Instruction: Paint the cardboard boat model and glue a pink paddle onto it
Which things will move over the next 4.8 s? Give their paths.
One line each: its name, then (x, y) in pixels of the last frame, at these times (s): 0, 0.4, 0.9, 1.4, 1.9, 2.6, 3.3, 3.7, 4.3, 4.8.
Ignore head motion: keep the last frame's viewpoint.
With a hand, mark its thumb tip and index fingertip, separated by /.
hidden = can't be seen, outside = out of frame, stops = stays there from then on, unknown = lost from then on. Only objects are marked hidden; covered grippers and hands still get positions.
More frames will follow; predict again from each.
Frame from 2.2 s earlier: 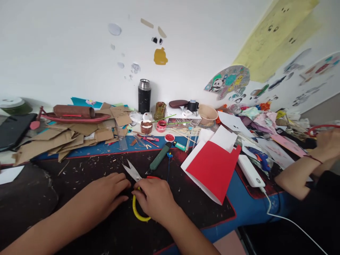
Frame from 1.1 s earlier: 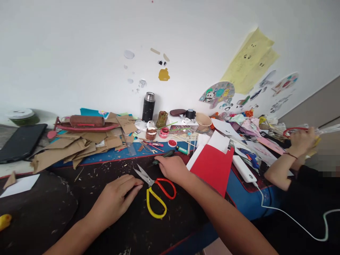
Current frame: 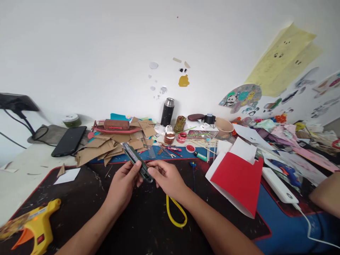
dark green utility knife: (138, 162) (134, 156) (141, 155) (143, 156) (177, 163) (184, 169) stops
small stick with blue tip: (193, 167) (193, 167) (193, 167) (193, 167) (193, 166) (194, 165) (207, 151) (207, 140) stops
left hand: (143, 160)/(144, 166) (138, 157)/(140, 167) (148, 163)/(145, 174) (147, 164)/(146, 172) (156, 169)/(152, 174) (162, 178)/(158, 183) (163, 180)/(158, 181) (164, 183)/(161, 184) (163, 185)/(166, 190) (153, 193)/(154, 195)
right hand: (147, 169)/(146, 167) (140, 166)/(139, 163) (146, 163)/(148, 173) (146, 165)/(147, 173) (179, 166)/(179, 175) (198, 164)/(197, 162) (204, 150)/(203, 151) (212, 135)/(210, 138) (178, 176)/(176, 175) (171, 180)/(168, 184)

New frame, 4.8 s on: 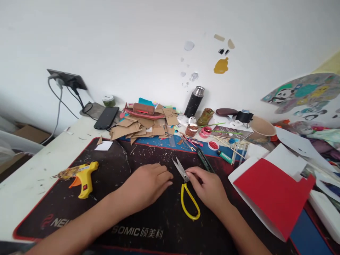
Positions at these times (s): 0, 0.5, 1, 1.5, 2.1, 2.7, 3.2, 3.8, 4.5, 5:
scissors with red and yellow handles: (186, 187) (186, 187) (186, 187) (186, 187) (186, 187) (186, 187) (186, 187) (202, 172) (205, 172) (205, 172)
yellow hot glue gun: (81, 176) (79, 171) (77, 156) (70, 147) (74, 151) stops
left hand: (170, 180)/(170, 181) (94, 186)/(86, 185) (84, 163)/(78, 170) (84, 152)/(77, 157) (111, 164)/(115, 163) (161, 161)/(160, 164) (164, 162)/(161, 164) (164, 163)/(161, 164) (168, 169)/(167, 172) (174, 172)/(177, 168)
right hand: (189, 173)/(184, 175) (183, 173)/(180, 175) (182, 174)/(178, 176) (182, 174)/(179, 176) (182, 174)/(179, 176) (182, 174)/(178, 176) (166, 189)/(166, 187) (177, 174)/(177, 173) (182, 177)/(179, 177) (178, 179)/(175, 180)

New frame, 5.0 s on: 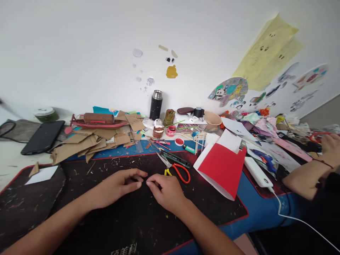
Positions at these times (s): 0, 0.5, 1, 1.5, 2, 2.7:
left hand: (141, 177)/(146, 173) (142, 180)/(147, 174) (156, 199)/(160, 196) (113, 154)/(114, 152) (129, 159)/(128, 157) (145, 176)/(142, 174)
right hand: (149, 183)/(146, 185) (149, 185)/(146, 187) (156, 179)/(156, 186) (157, 178)/(158, 186) (156, 179)/(157, 187) (155, 178)/(155, 185)

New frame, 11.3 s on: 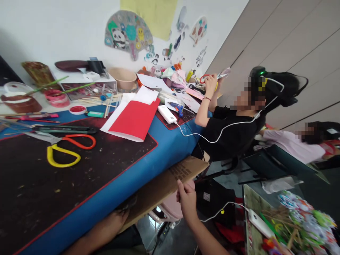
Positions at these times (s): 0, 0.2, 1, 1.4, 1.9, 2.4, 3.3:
large brown cardboard sheet: (165, 184) (162, 182) (166, 189) (169, 185) (169, 196) (182, 177) (182, 180)
left hand: (117, 222)/(130, 212) (126, 216)/(131, 213) (136, 227)/(138, 221) (125, 229)/(140, 207) unknown
right hand: (178, 180)/(179, 194) (179, 171)/(178, 183) (173, 184)/(173, 191) (161, 192)/(162, 196) (187, 203)/(178, 207) (180, 176)/(180, 181) (211, 159)/(206, 160)

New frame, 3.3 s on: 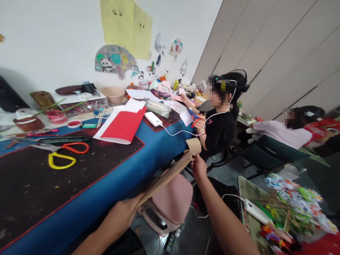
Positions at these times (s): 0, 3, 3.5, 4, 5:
right hand: (195, 153)/(192, 155) (59, 156)/(64, 153) (55, 157)/(60, 155) (51, 159)/(58, 170) (48, 161)/(52, 170)

